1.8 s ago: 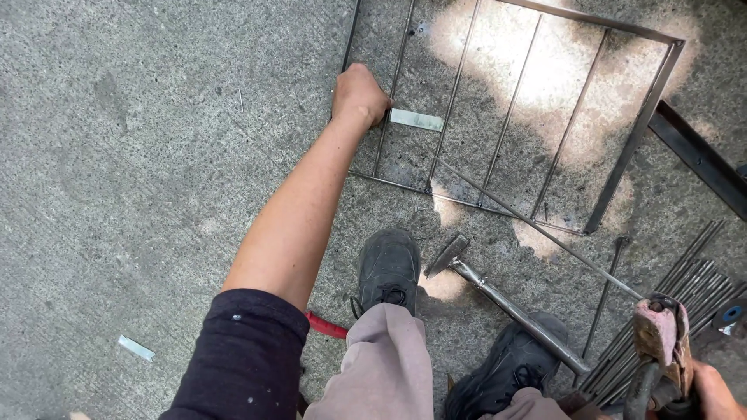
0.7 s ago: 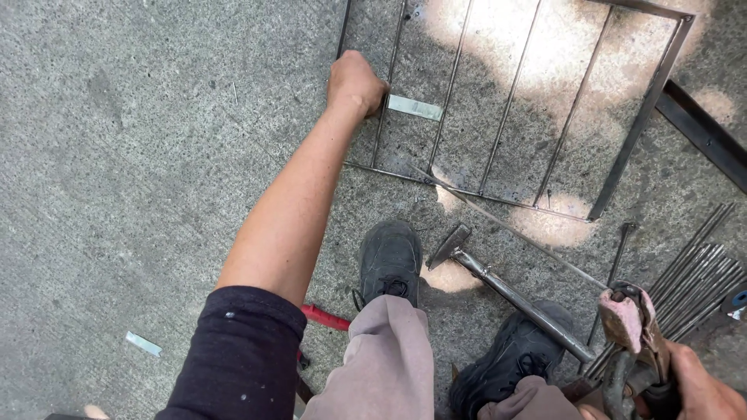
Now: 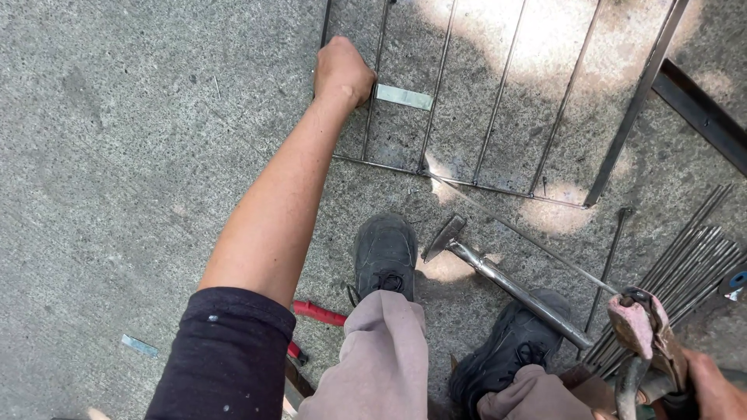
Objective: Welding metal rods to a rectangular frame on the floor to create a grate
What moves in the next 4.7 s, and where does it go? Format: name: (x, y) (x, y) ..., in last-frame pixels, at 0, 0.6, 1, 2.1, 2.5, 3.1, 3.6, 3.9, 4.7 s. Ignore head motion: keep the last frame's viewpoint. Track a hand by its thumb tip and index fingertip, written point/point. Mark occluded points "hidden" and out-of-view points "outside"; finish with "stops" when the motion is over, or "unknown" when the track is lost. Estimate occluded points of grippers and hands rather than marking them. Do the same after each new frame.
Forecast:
welding electrode holder with rod: (645, 338) (617, 335) (617, 332) (541, 298) (544, 295) stops
left hand: (363, 77)/(360, 75) (361, 81)/(358, 80) (357, 78)/(348, 70) (359, 77)/(358, 74) (350, 69)/(347, 61) (356, 76)/(355, 72) (355, 76)/(356, 72) (354, 73)/(351, 65) (356, 72)/(355, 66)
right hand: (674, 349)/(651, 362) (597, 404)/(635, 344) (601, 406)/(601, 369) (527, 372)/(560, 296) (529, 375)/(566, 299) stops

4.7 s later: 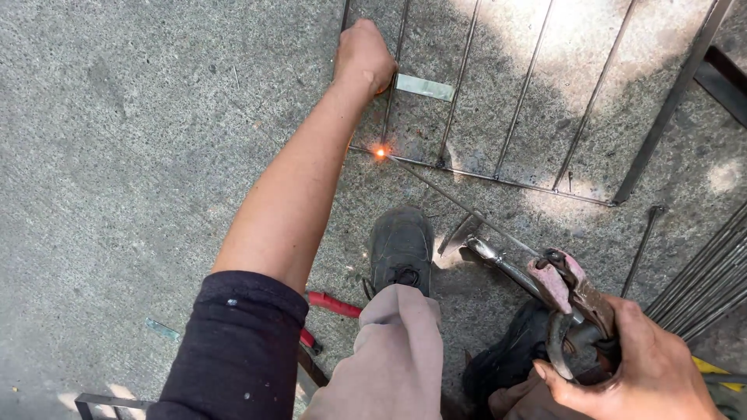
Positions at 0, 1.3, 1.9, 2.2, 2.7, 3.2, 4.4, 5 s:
welding electrode holder with rod: (572, 297) outside outside outside outside outside outside outside
small flat metal spacer strip: (425, 87) (443, 78) (437, 75) (604, 54) (685, 27) (661, 32) (667, 61) hidden
left hand: (377, 65)/(376, 58) (412, 66)/(388, 79) (408, 58)/(409, 62) (557, 13)/(550, 20) (640, 19)/(629, 4) (612, 17)/(616, 6) (699, 63)/(611, 38) (698, 67)/(614, 31)
right hand: (551, 383)/(598, 305) (714, 363)/outside (738, 349)/outside outside outside outside (694, 309)/outside (678, 289)/outside

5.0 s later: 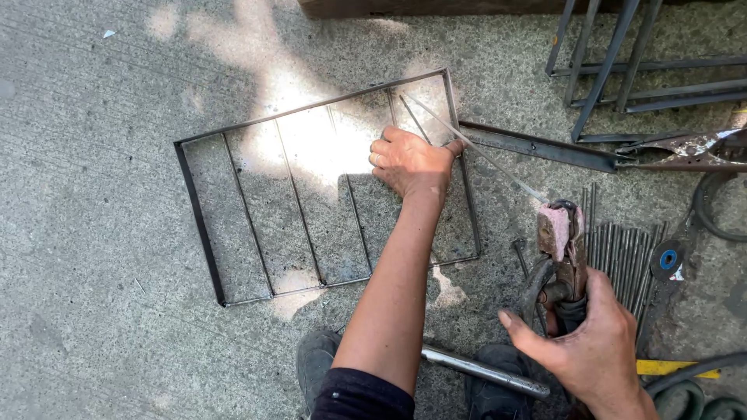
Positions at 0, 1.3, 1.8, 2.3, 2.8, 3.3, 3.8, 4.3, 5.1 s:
welding electrode holder with rod: (563, 259) (541, 241) (539, 240) (535, 240) (592, 258) (615, 259) (618, 256) (609, 252) (606, 247)
small flat metal spacer strip: hidden hidden hidden hidden hidden (435, 154) (423, 159) (380, 166) (381, 159)
left hand: (464, 138)/(399, 139) (462, 133)/(397, 139) (465, 134)/(398, 141) (468, 134)/(400, 141) (464, 139)/(400, 144) (425, 132)/(385, 137) (393, 170)/(399, 184) (348, 174)/(355, 184) (398, 170)/(342, 166)
right hand: (512, 320)/(558, 286) (495, 303)/(535, 262) (492, 303)/(533, 265) (487, 302)/(532, 267) (530, 318)/(574, 289) (550, 312)/(593, 291) (552, 308)/(594, 287) (547, 310)/(588, 287) (546, 308)/(586, 289)

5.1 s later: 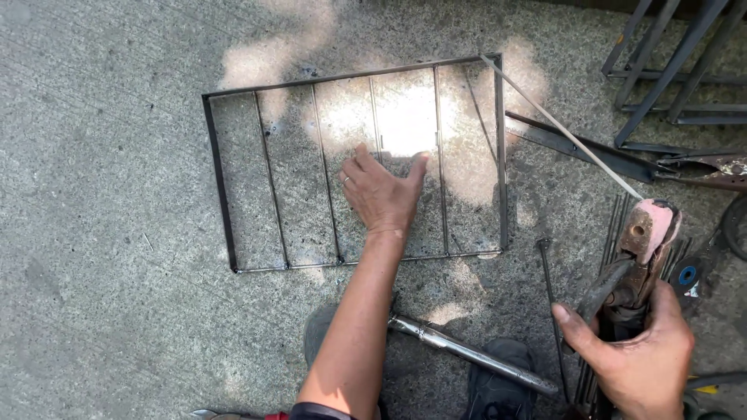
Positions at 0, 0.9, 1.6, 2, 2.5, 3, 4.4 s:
welding electrode holder with rod: (638, 259) (612, 258) (547, 256) (521, 243) (531, 244) (572, 246) (530, 265)
left hand: (425, 156)/(366, 146) (442, 158)/(381, 142) (442, 159)/(370, 138) (440, 157)/(371, 136) (441, 156)/(368, 133) (297, 125)/(280, 118) (359, 126)/(322, 82)
right hand: (567, 313)/(611, 298) (547, 316)/(589, 296) (496, 313)/(536, 279) (473, 295)/(515, 267) (480, 296)/(525, 263) (517, 298)/(563, 271) (479, 321)/(522, 291)

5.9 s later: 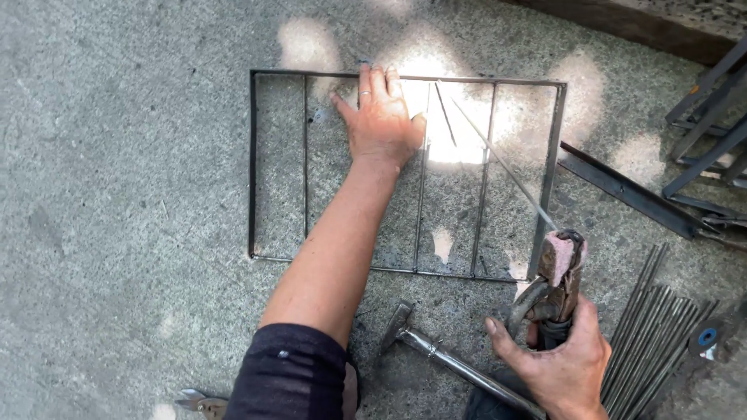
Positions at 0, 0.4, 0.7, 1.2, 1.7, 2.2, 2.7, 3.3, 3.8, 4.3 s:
welding electrode holder with rod: (559, 283) (557, 284) (549, 285) (548, 283) (546, 281) (551, 288) (546, 282) (551, 285) (547, 283) (543, 278)
right hand: (496, 324)/(553, 298) (496, 322)/(551, 299) (490, 322)/(541, 304) (488, 318)/(537, 301) (488, 316)/(540, 296) (492, 321)/(543, 303) (486, 316)/(539, 292) (491, 319)/(542, 298) (488, 318)/(540, 292) (485, 313)/(539, 288)

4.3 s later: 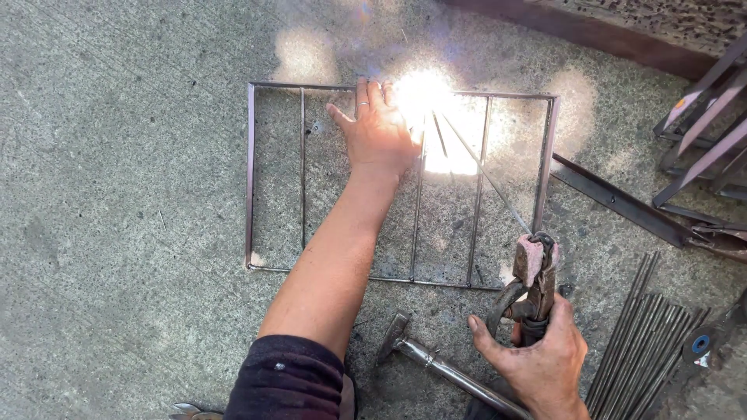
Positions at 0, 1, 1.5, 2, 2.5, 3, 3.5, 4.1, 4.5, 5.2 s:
welding electrode holder with rod: (535, 285) (537, 286) (535, 283) (544, 290) (535, 283) (537, 283) (536, 283) (534, 280) (551, 294) (563, 294)
right hand: (479, 320)/(531, 295) (480, 322)/(534, 296) (480, 318)/(532, 292) (487, 327)/(539, 306) (481, 318)/(535, 289) (482, 318)/(530, 301) (482, 321)/(533, 294) (478, 317)/(530, 292) (490, 328)/(538, 315) (500, 330)/(555, 307)

